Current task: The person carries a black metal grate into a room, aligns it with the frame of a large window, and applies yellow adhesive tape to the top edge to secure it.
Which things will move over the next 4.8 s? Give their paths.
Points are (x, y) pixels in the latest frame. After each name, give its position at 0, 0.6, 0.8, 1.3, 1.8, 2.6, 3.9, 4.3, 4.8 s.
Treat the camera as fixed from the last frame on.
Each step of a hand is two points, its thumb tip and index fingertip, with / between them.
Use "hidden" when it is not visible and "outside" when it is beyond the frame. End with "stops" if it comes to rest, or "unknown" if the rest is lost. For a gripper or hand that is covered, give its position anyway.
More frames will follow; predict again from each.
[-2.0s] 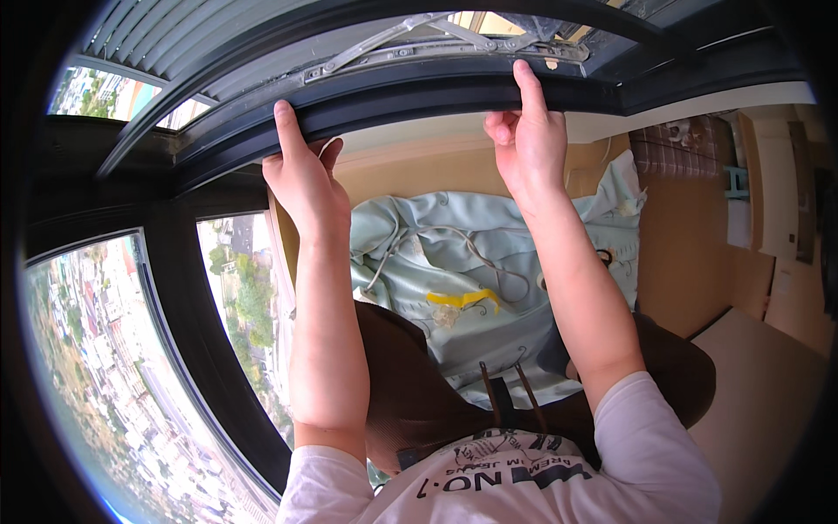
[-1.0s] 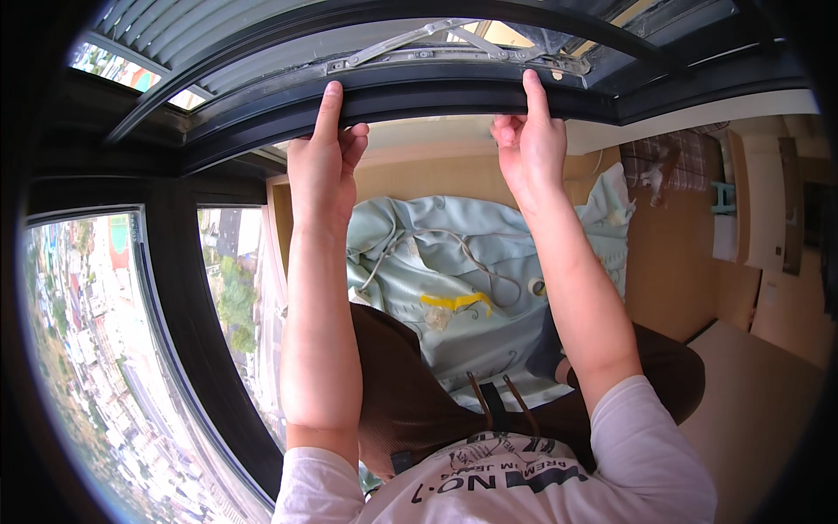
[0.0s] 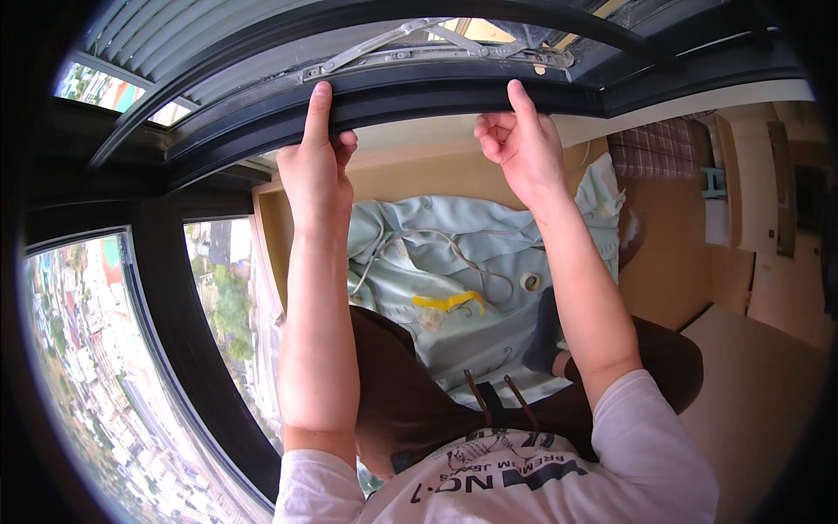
black metal grate: (403, 98) (399, 93) (396, 95) (388, 101) (377, 105) (362, 110) stops
long yellow tape strip: (448, 303) (445, 300) (451, 290) (458, 237) (400, 95) (333, 86) (355, 89) (355, 87) (353, 96)
right hand: (512, 86)/(488, 118) (468, 304)/(470, 290) (471, 291)/(474, 287) (488, 271)/(487, 248) (411, 145)/(426, 79) (404, 100)/(385, 73) (403, 101)/(387, 82) (406, 99)/(389, 79) (393, 121)/(384, 87)

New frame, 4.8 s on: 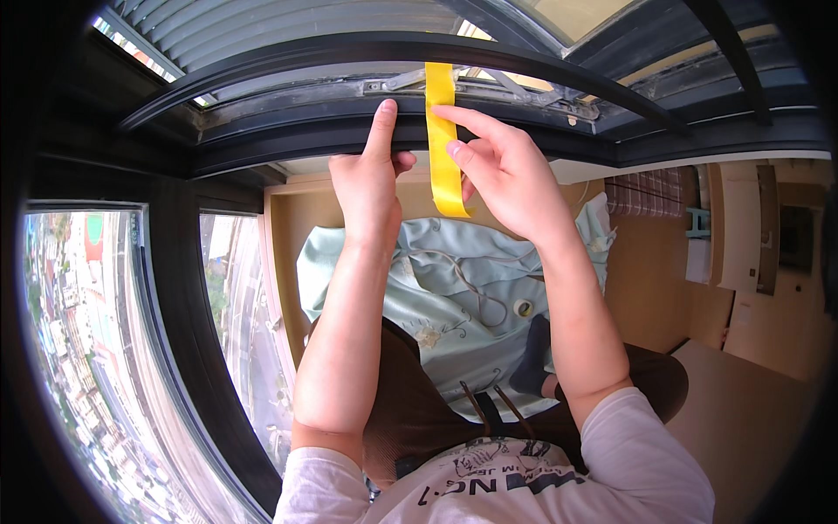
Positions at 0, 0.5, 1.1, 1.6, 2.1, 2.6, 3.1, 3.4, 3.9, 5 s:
right hand: (448, 152)/(439, 118) (471, 209)/(455, 166) (439, 117)/(436, 97) (438, 120)/(437, 93) (446, 171)/(432, 166) (432, 144)/(430, 134) (433, 143)/(431, 142) (428, 141)/(426, 133) (442, 191)/(428, 185) (452, 105)/(462, 91)

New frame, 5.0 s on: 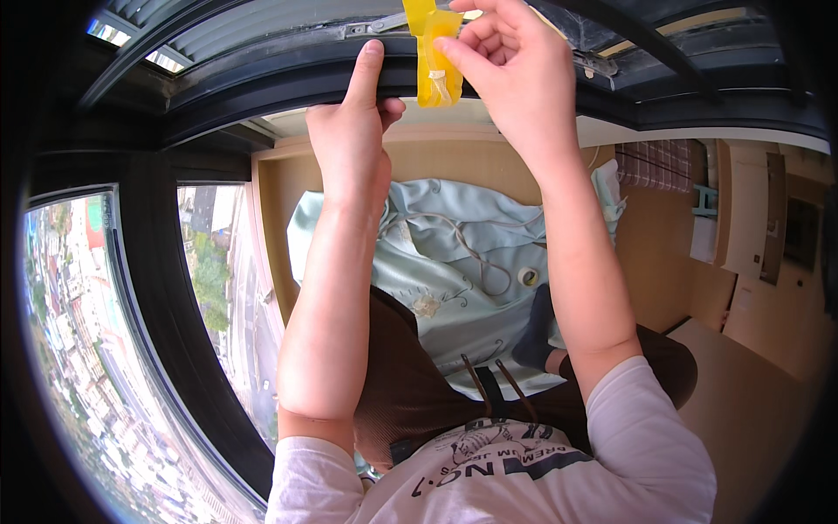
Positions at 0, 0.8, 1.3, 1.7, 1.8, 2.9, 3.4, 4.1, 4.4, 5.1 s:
long yellow tape strip: (437, 63) (425, 70) (424, 74) (423, 75) (422, 75) (424, 76) stops
left hand: (375, 47)/(382, 64) (394, 54)/(390, 60) (393, 52)/(390, 65) (392, 52)/(393, 62) (392, 54)/(387, 60) (388, 48)/(387, 61) (384, 51)/(388, 64) (384, 45)/(388, 62) stops
right hand: (449, 47)/(460, 32) (429, 50)/(436, 33) (429, 47)/(434, 39) (424, 44)/(425, 35) (421, 41)/(419, 34) (416, 43)/(409, 36) (411, 45)/(407, 37) (418, 41)/(412, 33) stops

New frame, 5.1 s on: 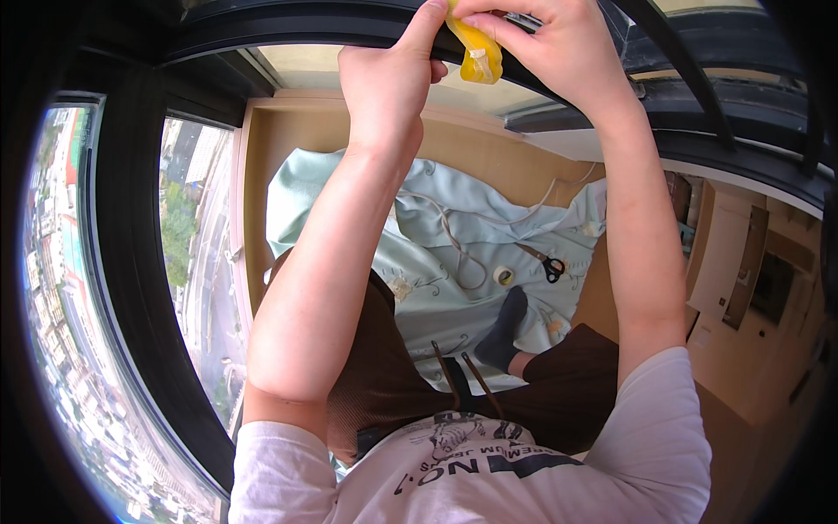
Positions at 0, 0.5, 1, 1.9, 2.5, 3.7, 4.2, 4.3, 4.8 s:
black metal grate: (441, 46) (444, 48) (443, 47) (438, 42) (440, 45) (440, 52) (443, 45) (457, 34) (465, 28)
long yellow tape strip: (478, 50) (479, 54) (477, 51) (472, 56) (471, 48) (477, 43) (461, 51) stops
small yellow tape scrap: hidden hidden hidden hidden hidden (523, 91) (481, 124) (462, 168) hidden
left hand: (430, 3)/(432, 13) outside/(439, 10) outside/(440, 7) outside/(439, 11) outside/(443, 5) (427, 12)/(422, 23) (413, 20)/(410, 25) stops
right hand: (478, 14)/(473, 1) (473, 9)/outside (473, 12)/(473, 7) (461, 9)/(477, 5) (485, 4)/(490, 6) (494, 107)/(503, 92) (475, 165)/(477, 148) (468, 184)/(469, 169) (509, 142)/(516, 125)

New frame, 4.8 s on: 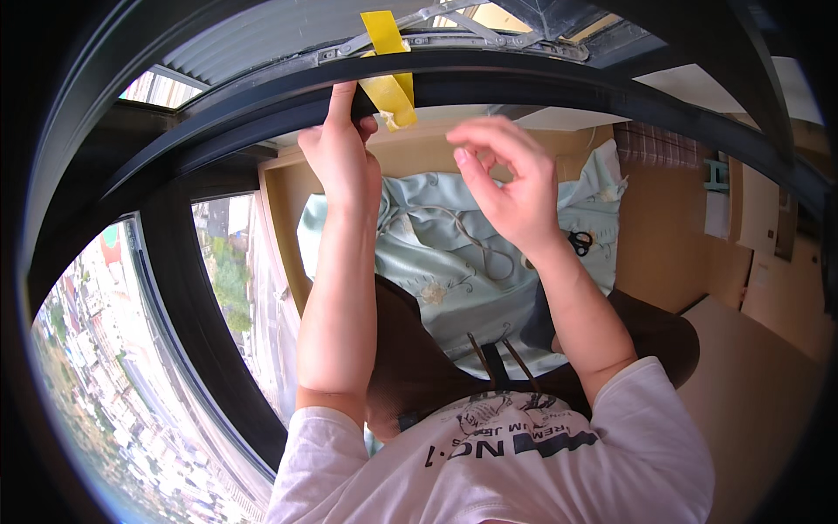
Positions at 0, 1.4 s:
black metal grate: (393, 65) (426, 81)
right hand: (458, 155)/(458, 138) (709, 136)/(771, 133)

